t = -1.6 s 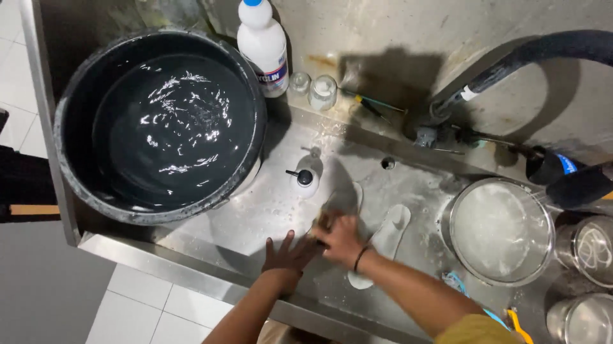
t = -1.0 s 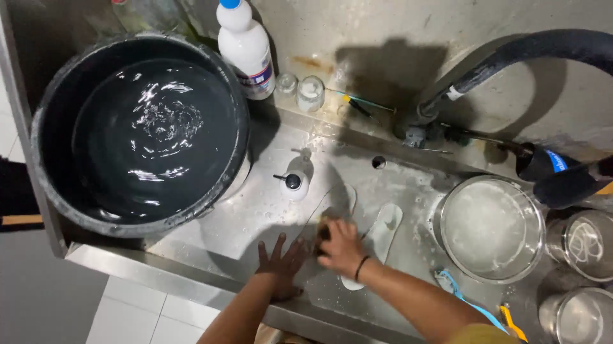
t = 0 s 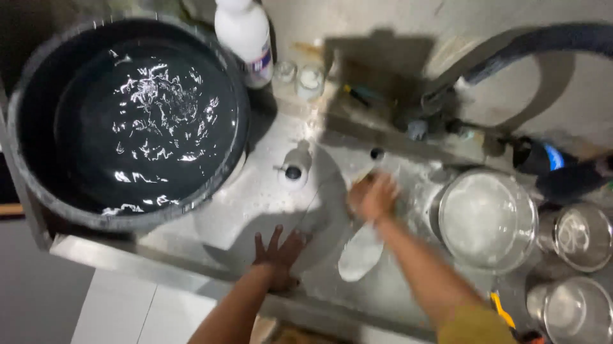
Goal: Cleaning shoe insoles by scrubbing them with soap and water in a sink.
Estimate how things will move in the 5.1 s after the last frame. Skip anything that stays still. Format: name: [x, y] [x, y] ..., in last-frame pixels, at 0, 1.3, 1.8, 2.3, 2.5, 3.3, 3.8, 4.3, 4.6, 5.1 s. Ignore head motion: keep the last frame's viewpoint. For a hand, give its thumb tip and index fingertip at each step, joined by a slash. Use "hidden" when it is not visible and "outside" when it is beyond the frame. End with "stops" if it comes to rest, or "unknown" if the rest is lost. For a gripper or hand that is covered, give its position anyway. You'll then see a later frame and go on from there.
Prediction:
yellow-bristled wooden scrub brush: [362, 185] [346, 173] [330, 203] [327, 214] [363, 164] [322, 167] [359, 241] [455, 210] [358, 212] [333, 183]
white shoe insole: [328, 210] [323, 207] [316, 209] [320, 206] [323, 203] [317, 205] [333, 211] [340, 200] [326, 204] [323, 216]
white shoe insole: [367, 245] [367, 245] [367, 245] [367, 245] [367, 245] [367, 245] [374, 270] stops
left hand: [300, 283]/[303, 238] [298, 280]/[303, 239] [295, 282]/[303, 238] [298, 282]/[302, 238] [299, 280]/[301, 238] [303, 268]/[300, 233] [330, 207]/[329, 206] [336, 249]/[343, 225] [316, 269]/[317, 240] [315, 272]/[316, 239]
right hand: [341, 203]/[363, 181] [337, 199]/[341, 183] [334, 219]/[341, 214] [335, 211]/[338, 202] [350, 185]/[365, 172] [318, 184]/[320, 163] [352, 249]/[358, 228] [449, 205]/[458, 195] [355, 225]/[356, 216] [324, 201]/[335, 175]

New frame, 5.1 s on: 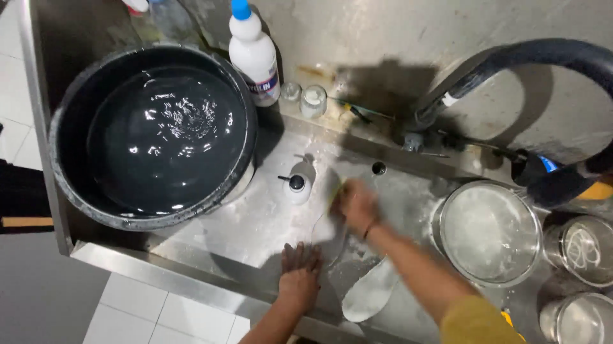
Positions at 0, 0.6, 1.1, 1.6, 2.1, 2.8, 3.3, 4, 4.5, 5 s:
yellow-bristled wooden scrub brush: [338, 198] [332, 212] [343, 200] [362, 178] [334, 231] [343, 211] [419, 296] [419, 312] stops
white shoe insole: [328, 229] [331, 232] [332, 230] [337, 223] [342, 217] [334, 231] [342, 216] [359, 210] stops
left hand: [319, 286]/[321, 253] [310, 284]/[322, 259] [297, 285]/[322, 255] [301, 283]/[319, 247] [302, 291]/[326, 254] [300, 286]/[323, 255] [329, 232]/[322, 212] [340, 210]/[336, 212] [357, 206]/[353, 195] [345, 199]/[343, 197]
right hand: [329, 215]/[340, 190] [329, 222]/[340, 213] [340, 213]/[348, 192] [358, 191]/[354, 192] [332, 227]/[337, 212] [341, 225]/[346, 205] [406, 311]/[410, 289] [419, 205]/[409, 204] [450, 212]/[440, 212] [460, 212]/[449, 214]

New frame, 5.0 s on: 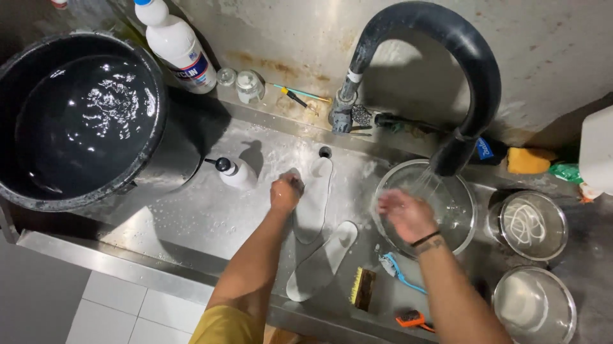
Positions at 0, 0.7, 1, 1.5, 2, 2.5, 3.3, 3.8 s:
white shoe insole: [313, 199] [296, 201] [294, 204] [290, 208] [284, 214] [278, 214] [281, 202] [281, 203]
orange and black handled brush: [415, 319] [420, 314] [419, 311] [563, 194] [301, 188] [323, 227] [267, 208] [264, 214]
black curved faucet: [458, 32] [458, 32] [458, 32] [458, 32] [361, 56] [365, 66] stops
left hand: [298, 184]/[296, 182] [289, 232]/[289, 211] [271, 237]/[278, 215] [263, 255]/[275, 227] [258, 251]/[268, 233] [261, 242]/[268, 227] [255, 247]/[266, 229] [256, 245]/[266, 229]
right hand: [397, 189]/[387, 191] [423, 322]/[416, 307] [424, 322]/[421, 313] [517, 164]/[509, 166] [321, 165]/[325, 163] [330, 223]/[334, 225] [280, 214]/[277, 211] [280, 218]/[279, 218]

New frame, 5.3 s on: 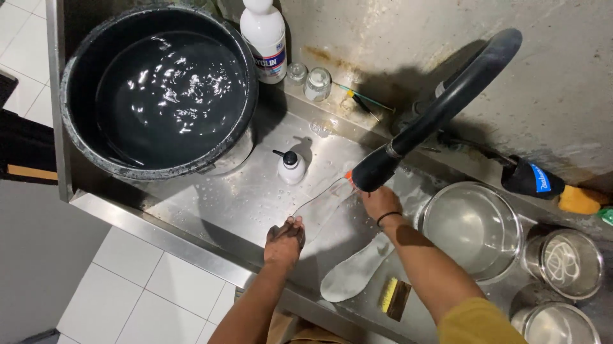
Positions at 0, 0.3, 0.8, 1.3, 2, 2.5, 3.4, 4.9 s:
orange and black handled brush: [360, 185] [328, 212] [348, 186] [344, 185] [343, 187] [347, 184] [318, 210] [320, 202]
right hand: [357, 190]/[361, 198] [329, 217]/[326, 210] [348, 201]/[347, 197] [339, 195]/[342, 194] [343, 208]/[337, 199] [344, 191]/[347, 196] [323, 212]/[322, 210] [323, 208]/[327, 205]

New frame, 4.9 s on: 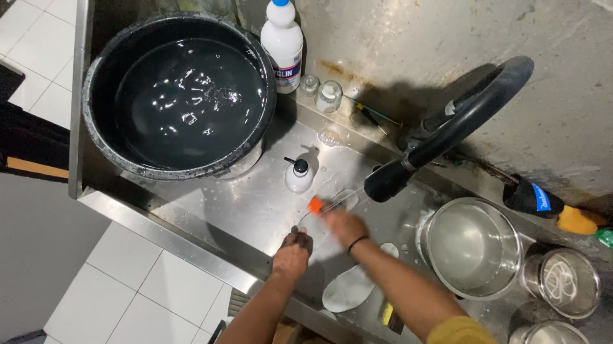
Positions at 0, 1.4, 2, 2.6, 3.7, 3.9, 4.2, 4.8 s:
white shoe insole: [324, 215] [325, 218] [324, 216] [324, 217] [339, 222] [341, 206] [339, 215] [328, 216]
orange and black handled brush: [325, 211] [353, 210] [351, 205] [341, 208] [376, 239] [352, 241] [380, 226] [360, 190]
left hand: [304, 255]/[304, 239] [302, 256]/[303, 240] [303, 255]/[303, 240] [296, 255]/[306, 236] [320, 212]/[319, 205] [343, 193]/[350, 182] [321, 260]/[327, 239] [300, 270]/[306, 251]
right hand: [327, 218]/[331, 214] [351, 217]/[349, 212] [353, 216]/[350, 208] [339, 211]/[346, 218] [362, 253]/[363, 237] [351, 260]/[348, 250] [375, 230]/[384, 214] [357, 202]/[354, 190]

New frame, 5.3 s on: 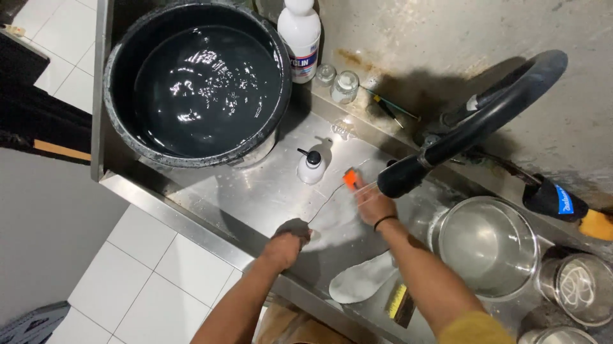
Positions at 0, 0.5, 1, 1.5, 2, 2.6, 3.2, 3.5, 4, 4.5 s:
white shoe insole: [334, 212] [329, 215] [334, 215] [359, 210] [333, 210] [332, 203] [336, 210] stops
orange and black handled brush: [357, 186] [352, 197] [356, 197] [388, 245] [364, 227] [324, 219] [370, 178] [343, 218] [378, 199] [368, 181]
left hand: [297, 242]/[301, 244] [299, 241]/[299, 244] [309, 231]/[308, 234] [375, 184]/[379, 171] [307, 243]/[305, 211] stops
right hand: [357, 190]/[358, 177] [351, 202]/[356, 186] [355, 204]/[360, 188] [385, 249]/[394, 233] [360, 234]/[363, 219] [326, 219]/[325, 218] [370, 187]/[362, 196] [339, 219]/[345, 224] [378, 201]/[380, 207] [358, 207]/[350, 192]

